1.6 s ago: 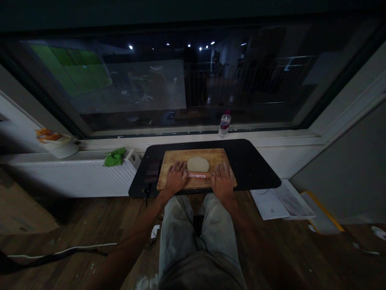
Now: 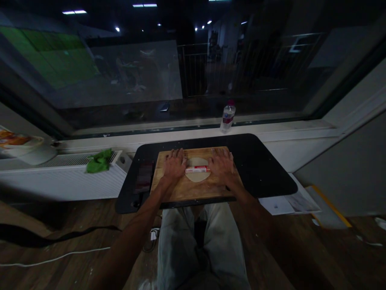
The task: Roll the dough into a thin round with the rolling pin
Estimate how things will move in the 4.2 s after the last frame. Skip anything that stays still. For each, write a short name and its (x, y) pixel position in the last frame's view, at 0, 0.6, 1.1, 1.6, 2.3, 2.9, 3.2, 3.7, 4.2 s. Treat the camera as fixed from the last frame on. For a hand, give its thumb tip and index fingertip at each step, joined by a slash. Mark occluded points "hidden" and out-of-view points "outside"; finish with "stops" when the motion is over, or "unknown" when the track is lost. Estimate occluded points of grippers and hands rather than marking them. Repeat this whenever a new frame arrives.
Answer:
wooden rolling pin with red and white label: (198, 169) (197, 165) (196, 167) (197, 171) (196, 175) (195, 178) (196, 174) (197, 167) (197, 162)
left hand: (184, 157)/(182, 150) (183, 146)/(184, 143) (182, 154)/(181, 150) (181, 162)/(182, 157) (179, 166)/(182, 160) (178, 170)/(181, 165) (180, 167)/(182, 163) (183, 156)/(183, 153) (182, 147)/(184, 147)
right hand: (211, 157)/(212, 148) (209, 147)/(212, 144) (207, 155)/(210, 148) (208, 164)/(210, 156) (208, 172)/(210, 164) (208, 178)/(210, 168) (208, 171)/(210, 162) (205, 154)/(208, 148) (205, 141)/(206, 145)

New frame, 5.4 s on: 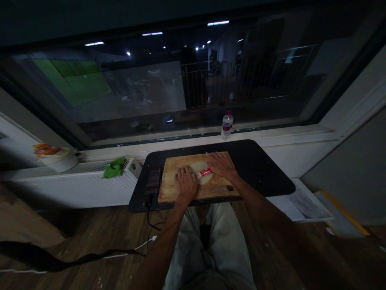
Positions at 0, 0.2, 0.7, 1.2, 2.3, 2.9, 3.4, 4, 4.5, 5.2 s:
left hand: (191, 173)/(189, 168) (193, 175)/(190, 169) (199, 184)/(195, 173) (193, 171)/(188, 161) (183, 162)/(184, 162) (186, 164)/(187, 161) (186, 155)/(185, 151) (187, 161)/(186, 153) (186, 169)/(185, 160) (186, 176)/(185, 169)
right hand: (207, 162)/(206, 154) (209, 164)/(208, 155) (213, 168)/(211, 159) (216, 173)/(214, 168) (217, 168)/(215, 164) (207, 166)/(205, 160) (208, 155)/(208, 151) (207, 163)/(205, 154) (208, 169)/(206, 159) (208, 174)/(207, 164)

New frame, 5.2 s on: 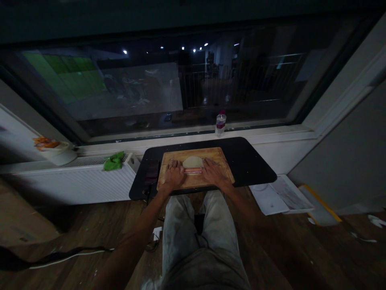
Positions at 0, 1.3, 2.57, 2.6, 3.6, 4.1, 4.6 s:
left hand: (182, 169)/(182, 163) (183, 159)/(183, 153) (182, 159)/(182, 156) (182, 159)/(182, 156) (184, 167)/(181, 162) (185, 170)/(182, 165) (184, 167)/(182, 161)
right hand: (203, 167)/(202, 158) (200, 155)/(198, 148) (200, 156)/(199, 150) (200, 157)/(199, 150) (203, 161)/(201, 154) stops

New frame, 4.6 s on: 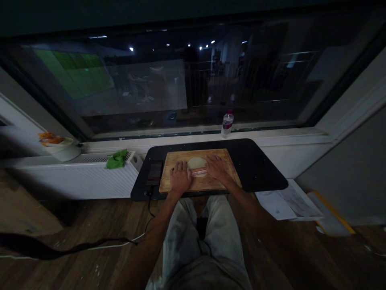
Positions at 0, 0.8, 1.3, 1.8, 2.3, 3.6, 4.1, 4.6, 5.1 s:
wooden rolling pin with red and white label: (199, 172) (197, 165) stops
left hand: (187, 168)/(186, 162) (187, 152)/(185, 150) (189, 153)/(187, 155) (189, 155)/(188, 156) (189, 156)/(188, 156) (189, 157)/(188, 156) (189, 157)/(187, 157) (188, 157)/(188, 156) (188, 158)/(186, 160)
right hand: (207, 163)/(205, 155) (205, 152)/(205, 148) (205, 153)/(206, 150) (204, 156)/(205, 153) (204, 156)/(205, 150) (203, 156)/(204, 152) (200, 160)/(201, 154) (206, 159)/(203, 154) unknown

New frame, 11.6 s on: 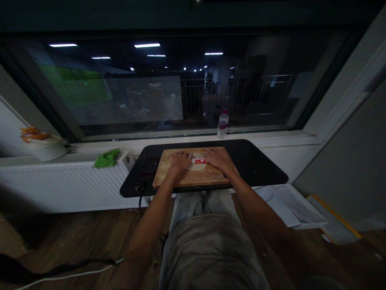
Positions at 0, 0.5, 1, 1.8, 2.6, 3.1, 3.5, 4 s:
wooden rolling pin with red and white label: (198, 160) (198, 165) (198, 168) (199, 161) (199, 166) (198, 164) (198, 161) (199, 167)
left hand: (192, 154)/(189, 157) (193, 155)/(189, 157) (193, 156)/(191, 156) (193, 153)/(191, 155) (193, 153)/(192, 155) (190, 156)/(192, 155) (189, 158)/(190, 153) (185, 163)/(185, 160)
right hand: (206, 154)/(206, 153) (206, 162)/(210, 159) (200, 174)/(206, 164) (206, 152)/(208, 154) (206, 167)/(210, 160) (209, 160)/(210, 158) (207, 156)/(209, 149) (211, 162)/(212, 157)

